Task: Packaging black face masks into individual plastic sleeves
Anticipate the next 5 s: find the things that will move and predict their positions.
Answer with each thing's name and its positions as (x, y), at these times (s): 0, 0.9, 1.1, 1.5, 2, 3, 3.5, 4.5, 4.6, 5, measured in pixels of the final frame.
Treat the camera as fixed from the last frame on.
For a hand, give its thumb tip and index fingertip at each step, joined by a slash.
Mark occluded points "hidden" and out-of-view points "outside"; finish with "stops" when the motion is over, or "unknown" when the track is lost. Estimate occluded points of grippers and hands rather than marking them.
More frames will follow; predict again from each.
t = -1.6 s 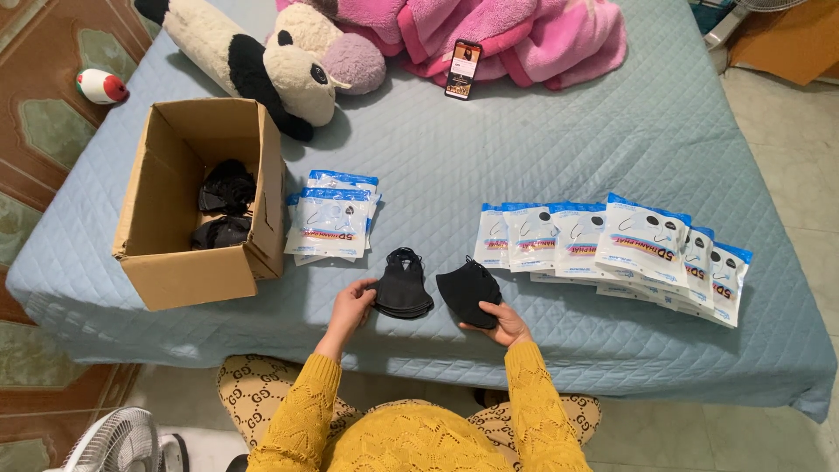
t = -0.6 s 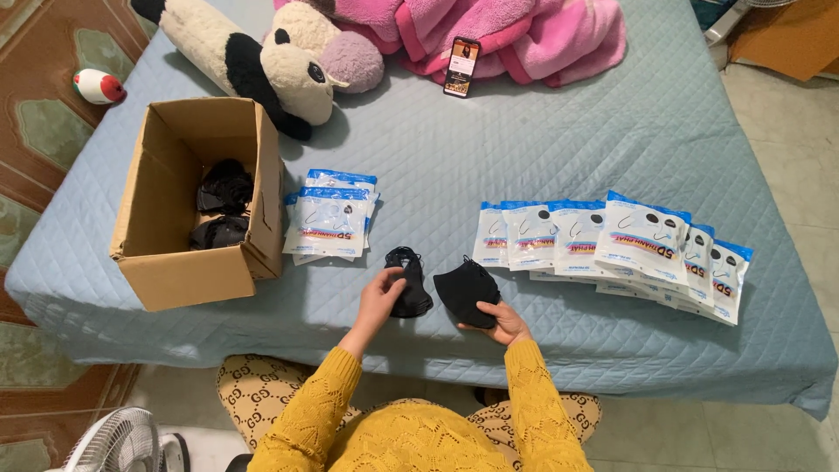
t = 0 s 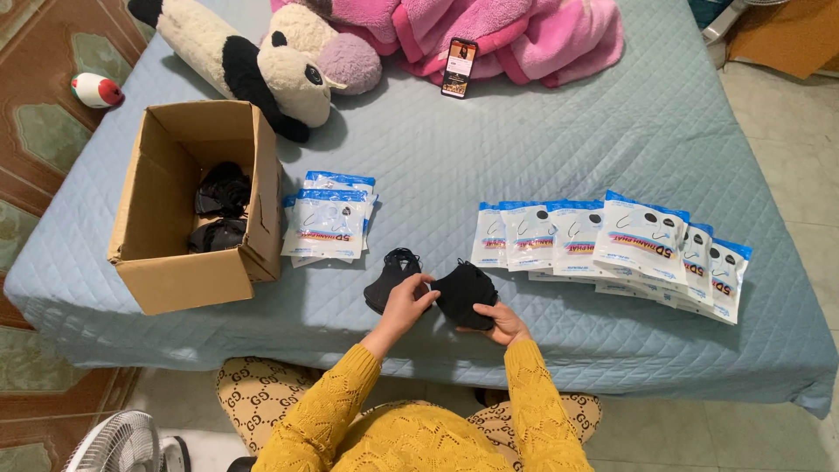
black face mask: hidden hidden hidden hidden hidden hidden hidden (448, 293) (441, 292) (400, 262)
left hand: (437, 294)/(433, 282) (375, 283)/(374, 277) (373, 286)/(374, 279) (372, 286)/(373, 278) (371, 287)/(373, 276) (370, 289)/(371, 277) (422, 288)/(419, 273) (419, 296)/(419, 290) (412, 293)/(412, 287) (370, 271)/(370, 265)

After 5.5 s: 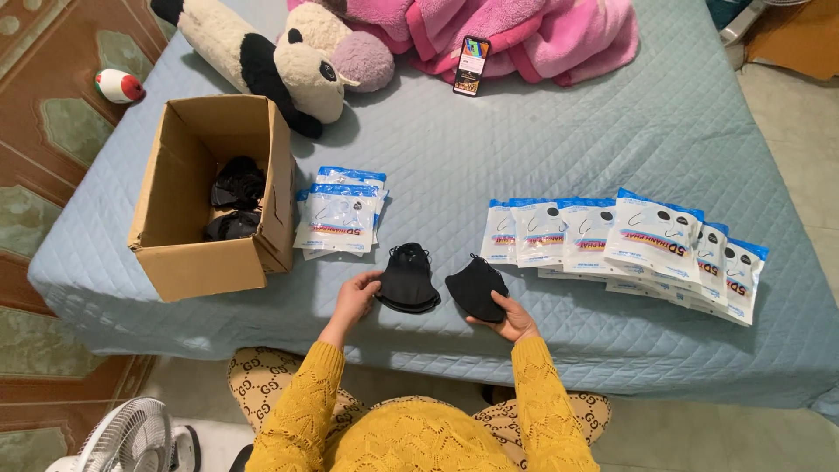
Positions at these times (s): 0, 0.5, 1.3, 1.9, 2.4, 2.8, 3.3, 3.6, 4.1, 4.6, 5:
black face mask: hidden hidden hidden hidden (455, 305) (410, 289) stops
left hand: (378, 282)/(380, 273) (377, 284)/(379, 273) (379, 282)/(377, 269) (443, 300)/(436, 279) (425, 294)/(427, 288) (383, 282)/(385, 275) (383, 285)/(385, 274) (383, 285)/(385, 274) (394, 286)/(395, 273) (440, 303)/(433, 275) (434, 299)/(434, 298)
right hand: (492, 292)/(481, 282) (492, 287)/(472, 286) (485, 294)/(475, 285) (476, 299)/(472, 286) (477, 296)/(473, 283) (490, 293)/(478, 288) (496, 289)/(478, 287) (491, 293)/(478, 285) (486, 296)/(477, 285) (480, 300)/(474, 286) (479, 300)/(474, 286)

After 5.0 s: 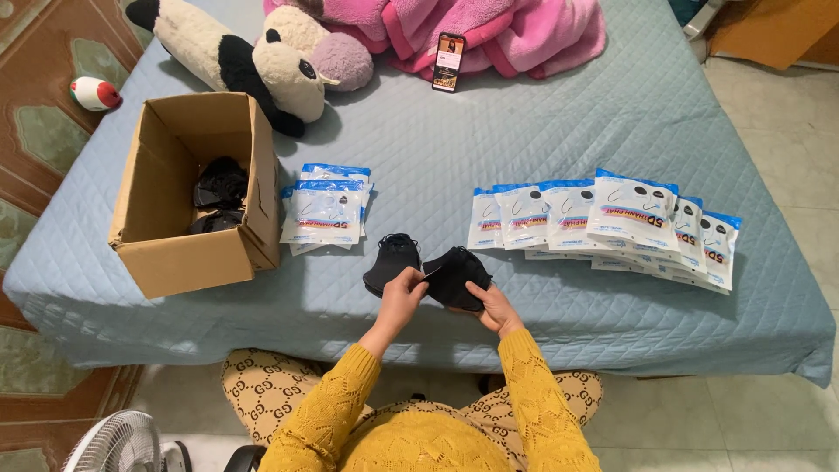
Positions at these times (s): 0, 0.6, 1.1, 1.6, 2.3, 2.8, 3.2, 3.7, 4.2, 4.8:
black face mask: (452, 275) (399, 265) (398, 269) (396, 263) (396, 263) (396, 263) hidden hidden hidden hidden
black face mask: hidden hidden hidden hidden hidden (450, 280) (417, 264) (397, 267) stops
left hand: (425, 283)/(424, 282) (375, 272)/(372, 264) (373, 279)/(372, 268) (387, 276)/(386, 265) (425, 282)/(417, 268) (422, 280)/(419, 279) (389, 265)/(385, 262) (371, 273)/(370, 267) stops

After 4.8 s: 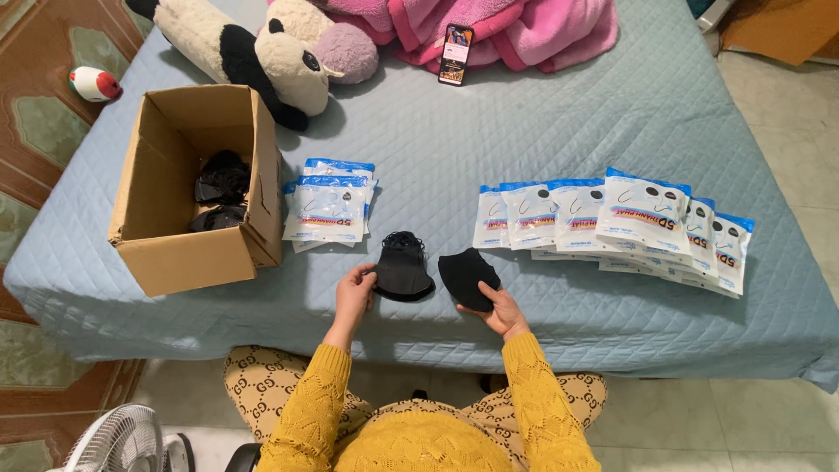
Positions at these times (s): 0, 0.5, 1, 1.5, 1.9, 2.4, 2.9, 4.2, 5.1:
black face mask: hidden hidden hidden hidden hidden (437, 276) (398, 266) (399, 267) (392, 260)
left hand: (373, 273)/(373, 266) (372, 273)/(372, 265) (372, 273)/(371, 263) (433, 284)/(426, 262) (433, 283)/(429, 270) (408, 275)/(406, 270) (368, 270)/(368, 264) (371, 274)/(370, 268) (431, 280)/(427, 259)

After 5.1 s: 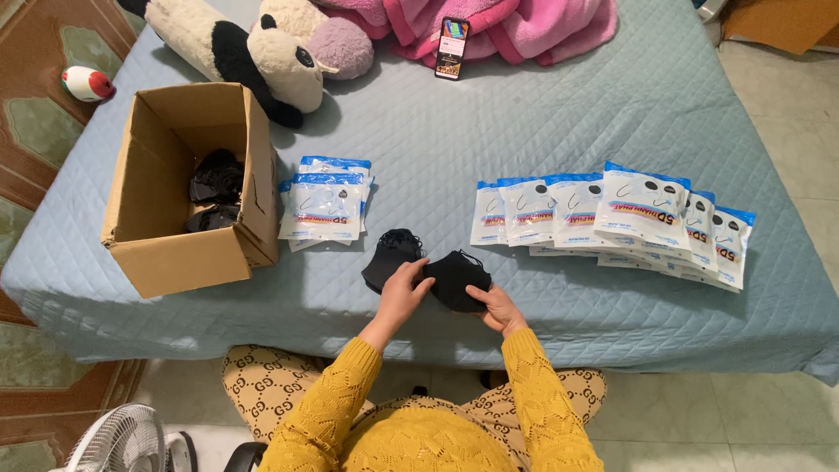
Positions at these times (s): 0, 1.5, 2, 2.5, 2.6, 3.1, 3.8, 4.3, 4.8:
black face mask: hidden (454, 278) (445, 276) (398, 263) (399, 264) (400, 265) (393, 259) (393, 259) hidden
black face mask: hidden hidden hidden hidden hidden hidden hidden (455, 276) (411, 251)
left hand: (431, 279)/(427, 259) (424, 280)/(427, 265) (414, 275)/(417, 269) (369, 272)/(370, 264) (369, 271)/(371, 263) (372, 275)/(372, 263) (428, 278)/(425, 260) (425, 279)/(424, 276) (379, 256)/(378, 253)

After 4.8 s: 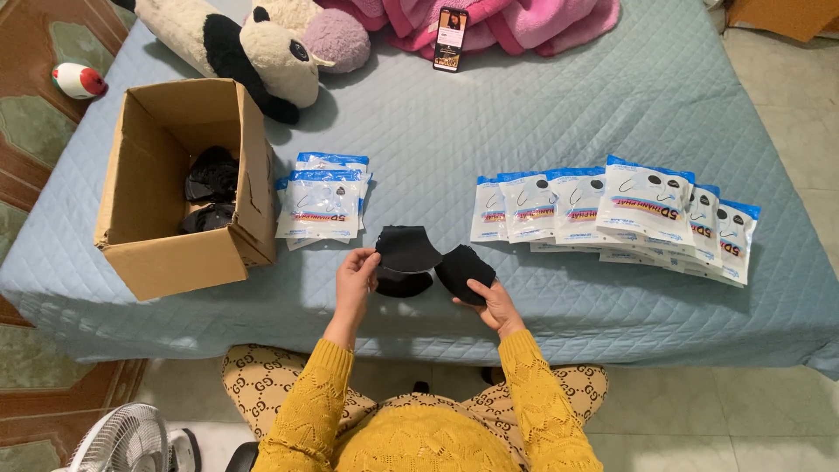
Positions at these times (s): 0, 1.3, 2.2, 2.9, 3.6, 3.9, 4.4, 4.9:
stack of black face masks: (464, 274) (458, 278) (457, 279) (462, 273) (462, 276) (462, 275) (460, 271) (445, 272)
black face mask: (408, 250) (390, 259) (390, 259) hidden hidden hidden hidden hidden
black face mask: hidden hidden (450, 277) (394, 256) (396, 265) (396, 266) (406, 268) (406, 268)
left hand: (376, 255)/(375, 253) (427, 278)/(423, 258) (420, 278)/(422, 273) (364, 264)/(364, 253) (369, 276)/(368, 263) (370, 278)/(364, 263) (403, 294)/(398, 260) (409, 302)/(408, 270)
right hand: (467, 281)/(467, 268) (473, 276)/(463, 271) (466, 277)/(459, 269) (476, 274)/(469, 270) (475, 277)/(466, 272) (475, 277)/(466, 271) (473, 269)/(464, 266) (456, 268)/(447, 265)

